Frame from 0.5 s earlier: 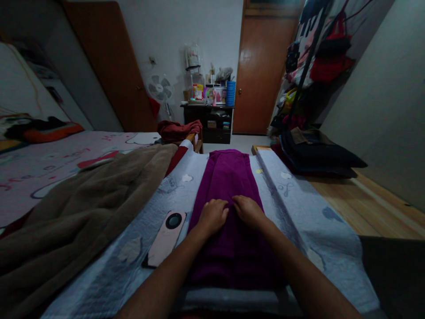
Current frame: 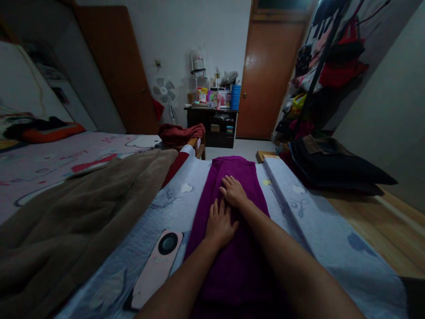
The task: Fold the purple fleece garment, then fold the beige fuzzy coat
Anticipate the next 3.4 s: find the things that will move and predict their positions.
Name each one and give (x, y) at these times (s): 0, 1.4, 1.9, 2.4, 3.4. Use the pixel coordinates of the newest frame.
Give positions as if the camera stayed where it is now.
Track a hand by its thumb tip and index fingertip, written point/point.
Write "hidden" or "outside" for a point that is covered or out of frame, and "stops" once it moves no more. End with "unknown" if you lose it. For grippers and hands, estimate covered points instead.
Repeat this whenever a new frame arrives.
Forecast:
right hand: (220, 189)/(222, 179) (230, 171)/(233, 178) (229, 173)/(229, 173) (224, 167)/(227, 168) (214, 172)/(218, 167)

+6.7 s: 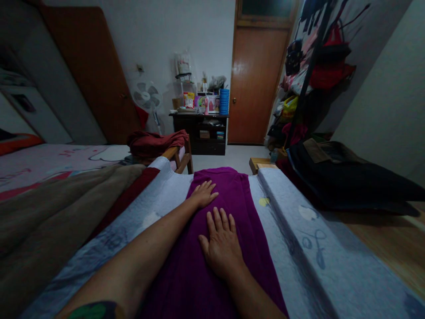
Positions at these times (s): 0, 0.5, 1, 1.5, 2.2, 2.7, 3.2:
purple fleece garment: (218, 229) (219, 227) (216, 237) (217, 249) (212, 287) (212, 294) (212, 302)
left hand: (217, 194)/(216, 185) (217, 188)/(208, 177) (213, 212)/(208, 197) outside/(208, 281) unknown
right hand: (199, 236)/(207, 213) (199, 235)/(207, 213) (209, 231)/(213, 212) (214, 262)/(211, 235) outside outside outside

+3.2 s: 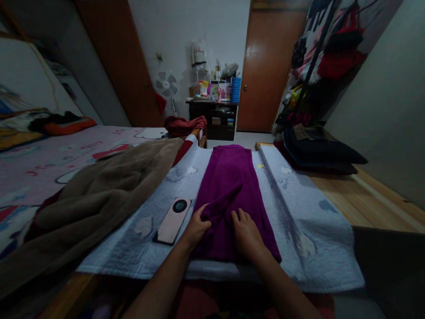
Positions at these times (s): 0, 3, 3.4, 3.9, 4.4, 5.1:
left hand: (213, 224)/(214, 203) (252, 168)/(243, 156) (236, 172)/(233, 157) (230, 175)/(223, 166) (238, 217)/(240, 207) (242, 237)/(245, 225)
right hand: (240, 231)/(232, 212) (271, 216)/(270, 199) (242, 222)/(234, 202) (235, 227)/(232, 208) (265, 211)/(261, 204) (264, 206)/(262, 209)

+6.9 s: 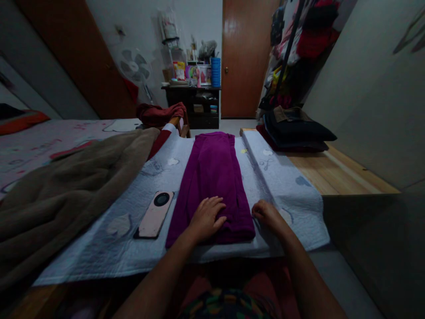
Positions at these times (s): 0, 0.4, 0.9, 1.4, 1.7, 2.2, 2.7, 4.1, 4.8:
left hand: (225, 219)/(227, 208) (225, 219)/(227, 208) (225, 218)/(226, 208) (224, 218)/(226, 208) (220, 223)/(226, 206) (218, 216)/(224, 207) (211, 214)/(221, 200) (226, 224)/(233, 213) (219, 203)/(220, 194)
right hand: (255, 213)/(253, 216) (254, 214)/(253, 217) (265, 203)/(268, 210) (285, 200)/(281, 199) (262, 203)/(263, 187) (235, 212)/(232, 197) (234, 197)/(231, 183) (239, 209)/(234, 206) (225, 205)/(223, 192)

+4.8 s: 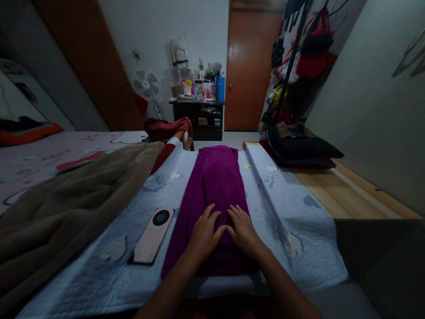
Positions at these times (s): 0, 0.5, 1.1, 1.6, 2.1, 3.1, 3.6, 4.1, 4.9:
purple fleece garment: (216, 189) (217, 189) (217, 187) (217, 187) (218, 185) (217, 183) stops
left hand: (222, 226)/(222, 214) (220, 221)/(221, 217) (212, 169)/(211, 164) (220, 167)/(216, 161) (222, 165)/(224, 160) (227, 173)/(225, 166) stops
right hand: (228, 227)/(225, 211) (227, 209)/(226, 196) (224, 178)/(226, 167) (223, 180)/(226, 169) (221, 183)/(221, 172) unknown

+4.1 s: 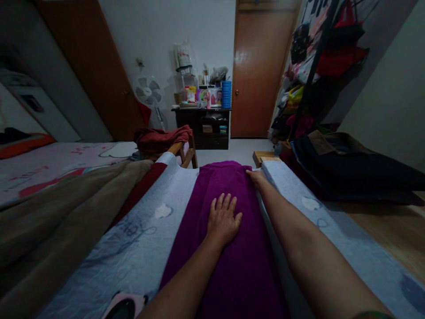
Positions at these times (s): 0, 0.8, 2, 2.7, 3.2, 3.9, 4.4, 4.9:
purple fleece garment: (222, 224) (222, 222) (225, 237) (219, 258) (216, 276) (218, 287) (218, 286) (217, 291)
left hand: (241, 214)/(236, 199) (241, 214)/(236, 198) (234, 218)/(238, 206) (217, 318)/(226, 281) outside outside outside outside

